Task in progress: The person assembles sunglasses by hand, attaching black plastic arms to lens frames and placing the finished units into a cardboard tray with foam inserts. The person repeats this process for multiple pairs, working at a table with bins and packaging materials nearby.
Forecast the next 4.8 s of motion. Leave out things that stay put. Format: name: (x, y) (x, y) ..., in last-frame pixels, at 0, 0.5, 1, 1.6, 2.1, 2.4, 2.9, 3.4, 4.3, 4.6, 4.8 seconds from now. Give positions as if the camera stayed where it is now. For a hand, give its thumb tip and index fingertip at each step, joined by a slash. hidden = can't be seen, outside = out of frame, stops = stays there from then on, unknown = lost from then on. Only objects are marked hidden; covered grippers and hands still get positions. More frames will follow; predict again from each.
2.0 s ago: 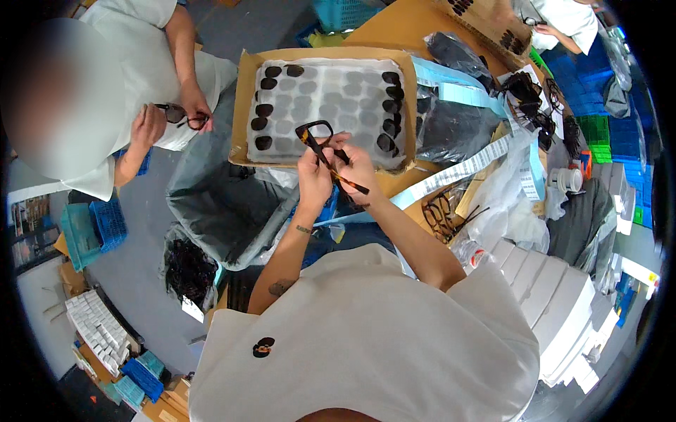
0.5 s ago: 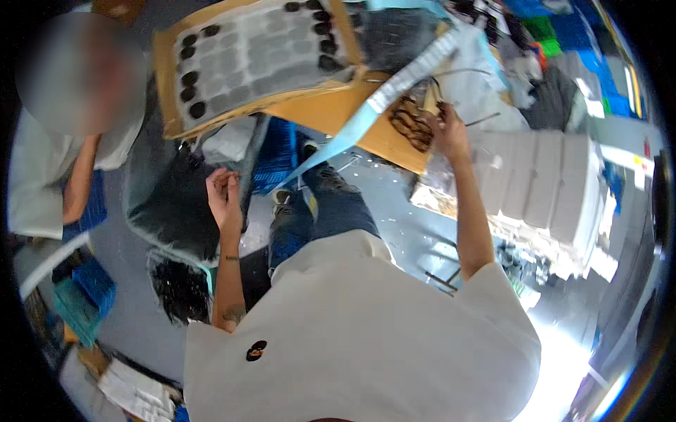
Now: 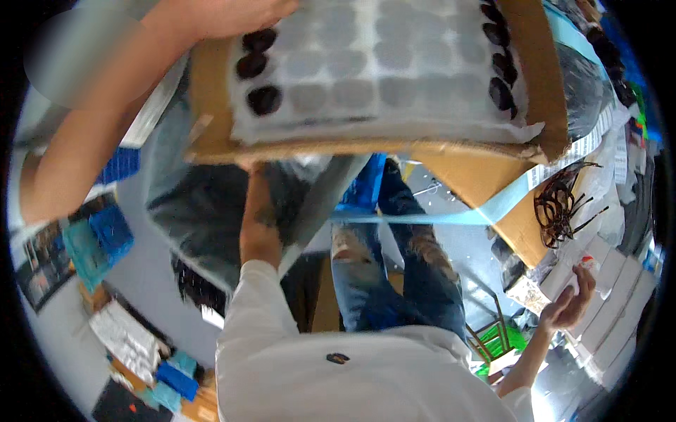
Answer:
tortoiseshell sunglasses frame: hidden (242, 168) (310, 369) (395, 329) (328, 170) (279, 265) (323, 301) (471, 267) (367, 202) (328, 259) (305, 303)
dark sunglass lens: hidden hidden (348, 353) (388, 319) (480, 163) (487, 33) (430, 4) outside stops
dark sunglass lens: hidden hidden hidden (408, 325) (254, 138) (216, 236) (283, 285) (383, 258) (533, 194) outside outside
left hand: (260, 133)/(244, 135) (226, 166)/(230, 174) (242, 375)/(254, 367) (387, 333)/(416, 296) (308, 167)/(363, 131) (265, 267)/(303, 250) (395, 322)/(344, 276) (466, 339)/(448, 267) (353, 208)/(383, 160) (372, 282)/(296, 258) (338, 304)/(293, 296)
right hand: (574, 283)/(582, 267) (514, 285)/(522, 281) (324, 377)/(301, 346) (382, 344)/(370, 333) (514, 172)/(474, 107) (477, 47)/(476, 4) outside (495, 260)/(469, 231) (511, 215)/(504, 159) (411, 8)/(409, 0) outside

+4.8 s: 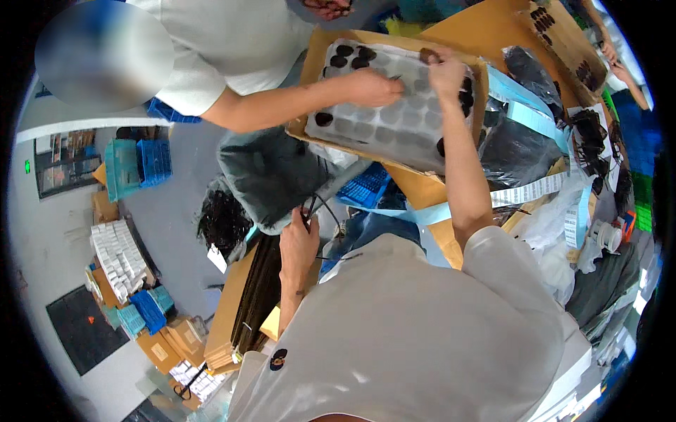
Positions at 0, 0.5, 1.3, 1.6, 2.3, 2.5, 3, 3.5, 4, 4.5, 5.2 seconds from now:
tortoiseshell sunglasses frame: (307, 215) (306, 228) (316, 212) (474, 240) hidden hidden hidden hidden hidden hidden hidden
tortoiseshell sunglasses frame: hidden hidden hidden hidden hidden hidden (297, 208) (331, 186) (366, 186) (357, 180) (299, 210)
dark sunglass lens: (428, 56) (365, 148) (342, 125) stops
left hand: (322, 221)/(303, 211) (308, 230)/(303, 228) (326, 217)/(321, 202) (394, 279)/(410, 254) (307, 151)/(301, 146) (310, 161)/(305, 155) (293, 213)/(301, 208) (336, 208)/(341, 198) (347, 186)/(363, 169) (339, 155)/(357, 152) (316, 219)/(293, 211)
right hand: (430, 58)/(435, 53) (373, 149)/(370, 137) (352, 232)/(360, 216) (462, 242)/(471, 231) (508, 272)/(516, 266) (481, 270)/(486, 262) (311, 218)/(319, 201) (333, 217)/(346, 185) (364, 201)/(361, 191) (369, 197)/(369, 172) (358, 104)/(362, 94)

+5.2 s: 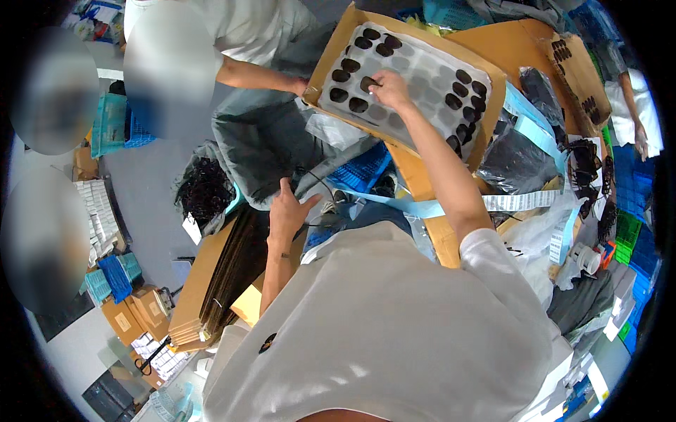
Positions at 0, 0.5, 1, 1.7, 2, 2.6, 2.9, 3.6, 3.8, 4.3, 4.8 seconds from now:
tortoiseshell sunglasses frame: (297, 183) (352, 176) (384, 159) (368, 111) (351, 130) (487, 246) hidden hidden hidden hidden hidden
dark sunglasses frame: hidden hidden hidden hidden hidden hidden hidden hidden hidden (268, 137) (235, 229)
dark sunglass lens: hidden hidden (393, 172) (449, 111) (445, 112) stops
left hand: (314, 194)/(289, 183) (344, 173)/(348, 160) (387, 165)/(393, 152) (368, 111)/(380, 111) (339, 124)/(360, 138) (378, 217)/(394, 199) (335, 212)/(340, 195) (344, 115)/(345, 110) (334, 115)/(331, 111) (274, 144)/(273, 145) (227, 208)/(226, 210)
right hand: (373, 87)/(378, 80) (364, 179)/(357, 171) (388, 168)/(383, 161) (446, 114)/(449, 113) (441, 115)/(446, 111) (475, 248)/(481, 237) (498, 235)/(502, 231) (373, 241)/(374, 235) (386, 243)/(387, 238) (336, 209)/(335, 200) (270, 208)/(262, 180)

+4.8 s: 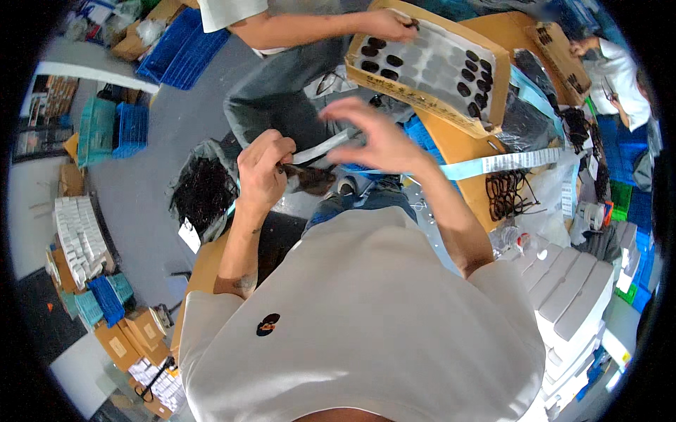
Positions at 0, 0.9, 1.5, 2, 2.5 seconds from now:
dark sunglasses frame: (296, 174) (396, 175) (427, 119) (406, 98) (369, 144)
dark sunglass lens: (315, 181) (406, 188) (444, 148) (467, 109) (386, 48)
left hand: (283, 152)/(289, 147) (419, 154)/(420, 112) (433, 118)/(439, 120) (404, 94)/(413, 99) (368, 138)/(376, 139)
right hand: (336, 151)/(328, 120) (387, 179)/(375, 168) (439, 157)/(437, 133) (466, 108)/(463, 104) (389, 45)/(391, 45)

